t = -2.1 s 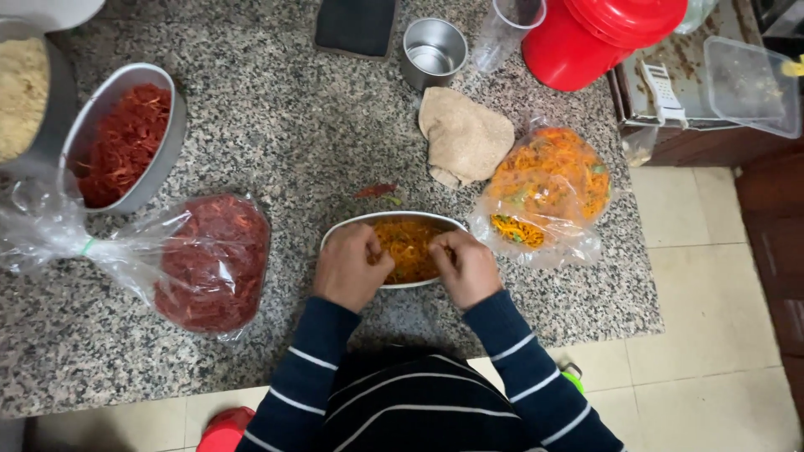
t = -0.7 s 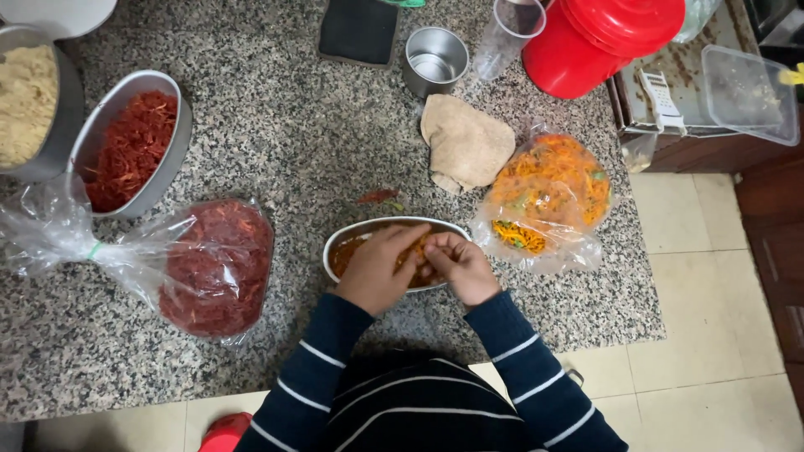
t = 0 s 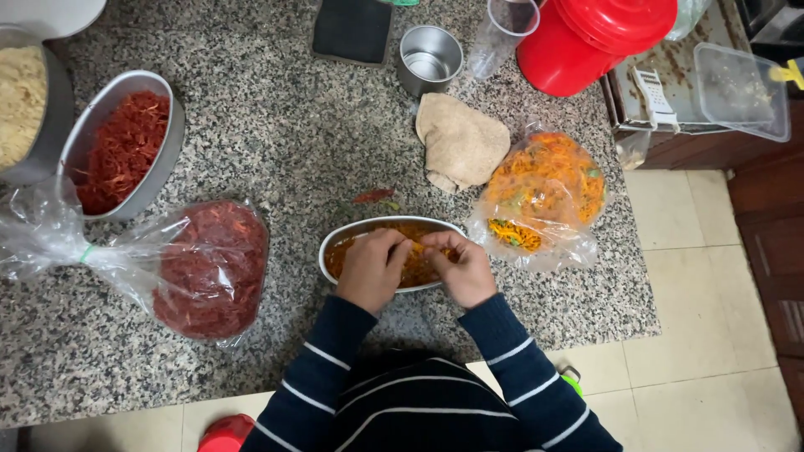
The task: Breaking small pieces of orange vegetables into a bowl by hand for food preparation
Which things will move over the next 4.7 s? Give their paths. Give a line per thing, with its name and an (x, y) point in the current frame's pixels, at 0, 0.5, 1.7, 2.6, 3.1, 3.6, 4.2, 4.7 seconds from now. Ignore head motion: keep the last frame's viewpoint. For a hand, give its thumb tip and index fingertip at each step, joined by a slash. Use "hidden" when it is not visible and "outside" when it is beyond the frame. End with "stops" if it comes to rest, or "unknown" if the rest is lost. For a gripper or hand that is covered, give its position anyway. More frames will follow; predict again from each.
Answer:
clump of orange shreds: (418, 257) (422, 257) (428, 257) (426, 254) (425, 256) (423, 256) (432, 260) (441, 257)
left hand: (409, 238)/(407, 250) (408, 242)/(408, 251) (419, 259)/(412, 266) (417, 260)/(414, 241) (406, 252)/(399, 262) (407, 247)/(406, 250) (436, 258)/(435, 248) (424, 257)/(421, 229)
right hand: (428, 249)/(424, 240) (433, 248)/(429, 241) (440, 248)/(436, 240) (426, 253)/(428, 238) (440, 253)/(432, 237) (430, 248)/(424, 242) (440, 239)/(433, 233) (452, 222)/(436, 229)

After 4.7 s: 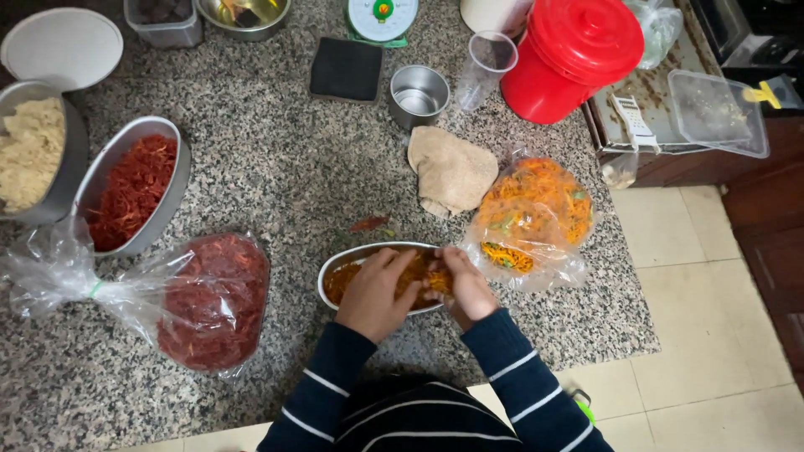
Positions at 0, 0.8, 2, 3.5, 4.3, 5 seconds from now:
clump of orange shreds: (436, 280) (411, 280) (429, 279) (434, 278) (429, 282) (440, 284)
left hand: (418, 281)/(415, 254) (397, 267)/(396, 272) (421, 273)/(421, 272) (426, 266)/(428, 267) (418, 285)/(417, 277) (435, 282)/(434, 278)
right hand: (445, 246)/(430, 253) (428, 269)/(417, 270) (432, 270)/(424, 254) (444, 259)/(439, 273) (440, 277)/(431, 271) (436, 255)/(422, 257)

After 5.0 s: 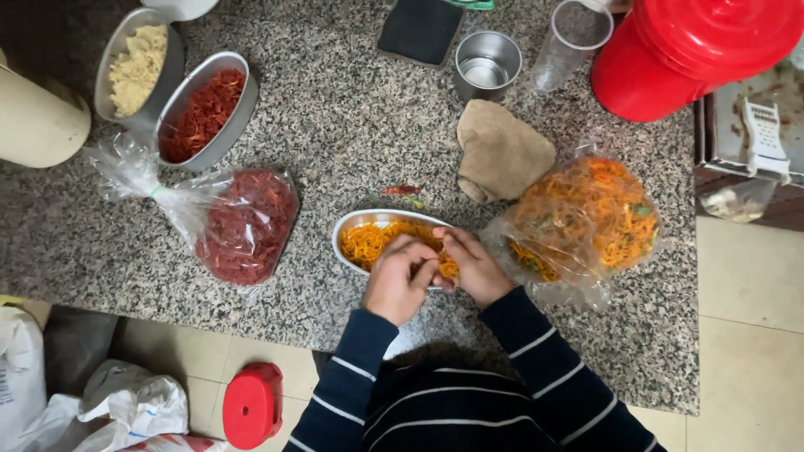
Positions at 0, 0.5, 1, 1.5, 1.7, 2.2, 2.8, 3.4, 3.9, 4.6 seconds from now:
clump of orange shreds: (445, 265) (444, 256) (441, 262) (433, 260) (445, 256) (446, 253) (434, 257) stops
left hand: (435, 261)/(437, 257) (442, 262)/(437, 245) (413, 252)/(417, 243) (410, 250)/(419, 244) (418, 254)/(423, 246) (429, 256)/(433, 246) (423, 251)/(422, 253) (426, 255)/(431, 242) (414, 246)/(416, 250) (422, 248)/(422, 248)
right hand: (452, 236)/(439, 235) (445, 231)/(430, 226) (443, 234)/(426, 226) (432, 248)/(425, 232) (446, 239)/(431, 227) (455, 229)/(439, 218) (441, 251)/(425, 234) (425, 260)/(442, 230) (440, 248)/(429, 241) (431, 249)/(431, 234)

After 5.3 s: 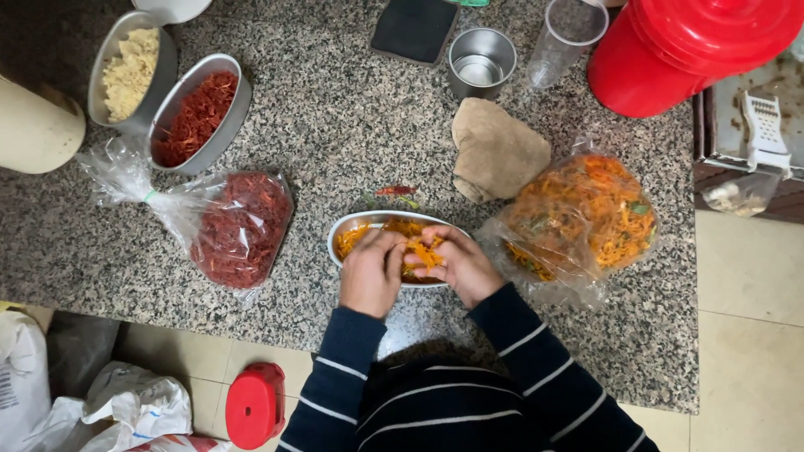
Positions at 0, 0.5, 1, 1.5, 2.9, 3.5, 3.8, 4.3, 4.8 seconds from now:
left hand: (402, 247)/(406, 249) (415, 253)/(416, 250) (403, 247)/(403, 255) (400, 246)/(404, 249) (431, 261)/(420, 253) (411, 246)/(411, 253) (408, 245)/(410, 259) (416, 264)/(414, 251) (410, 245)/(412, 250)
right hand: (433, 240)/(421, 230) (421, 252)/(421, 229) (423, 252)/(417, 239) (431, 243)/(422, 232) (430, 241)/(431, 233) (426, 248)/(415, 238) (436, 240)/(432, 233) (437, 232)/(430, 225) (430, 234)/(422, 237)

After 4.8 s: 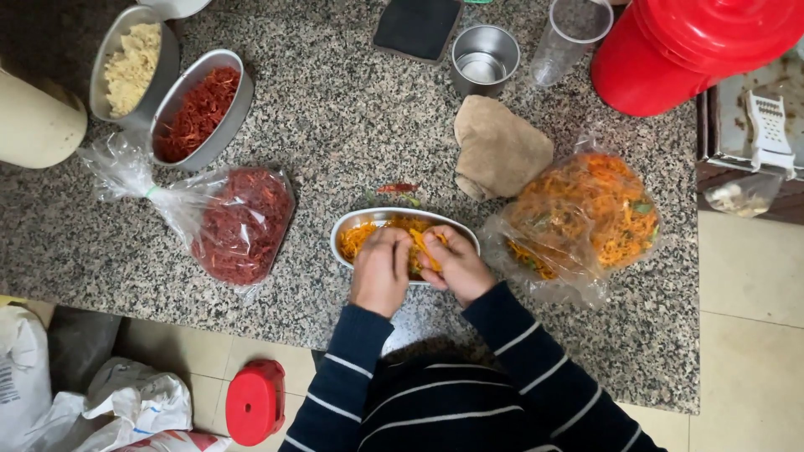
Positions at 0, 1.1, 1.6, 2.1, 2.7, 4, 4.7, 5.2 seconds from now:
left hand: (408, 243)/(410, 247) (383, 250)/(385, 252) (408, 246)/(411, 249) (377, 240)/(376, 242) (413, 245)/(411, 253) (413, 254)/(407, 261) (406, 245)/(406, 245) (397, 238)/(395, 241)
right hand: (428, 232)/(421, 235) (450, 235)/(444, 230) (414, 252)/(413, 236) (429, 248)/(422, 247) (424, 242)/(420, 238) (423, 243)/(421, 248) (424, 253)/(421, 266) (430, 250)/(428, 254)

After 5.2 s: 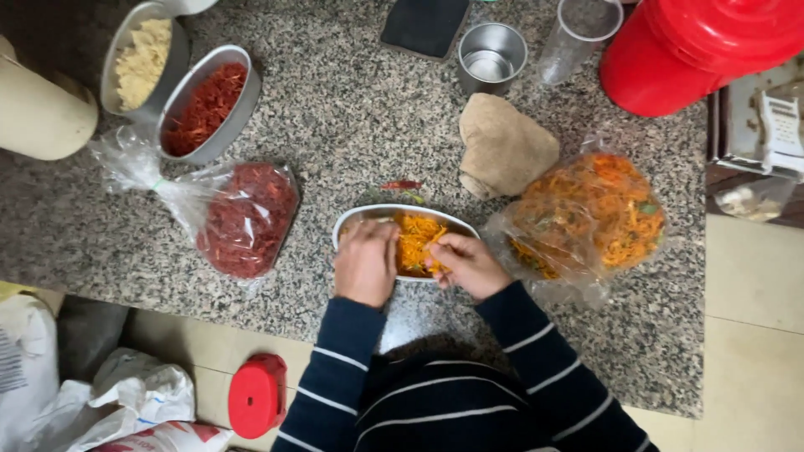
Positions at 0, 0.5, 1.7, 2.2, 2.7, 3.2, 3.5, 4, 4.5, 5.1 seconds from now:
left hand: (398, 234)/(396, 237) (422, 247)/(419, 244) (397, 254)/(397, 246) (396, 240)/(405, 228) (413, 251)/(413, 250) (401, 254)/(405, 251) (409, 252)/(413, 247) (411, 244)/(401, 262) (419, 259)/(417, 238) (415, 246)/(424, 234)
right hand: (431, 247)/(429, 251) (429, 241)/(428, 236) (438, 239)/(429, 238) (426, 249)/(432, 236) (418, 244)/(409, 218) (419, 247)/(417, 243) (425, 245)/(421, 240) (430, 238)/(425, 238) (430, 244)/(422, 238) (444, 236)/(437, 225)

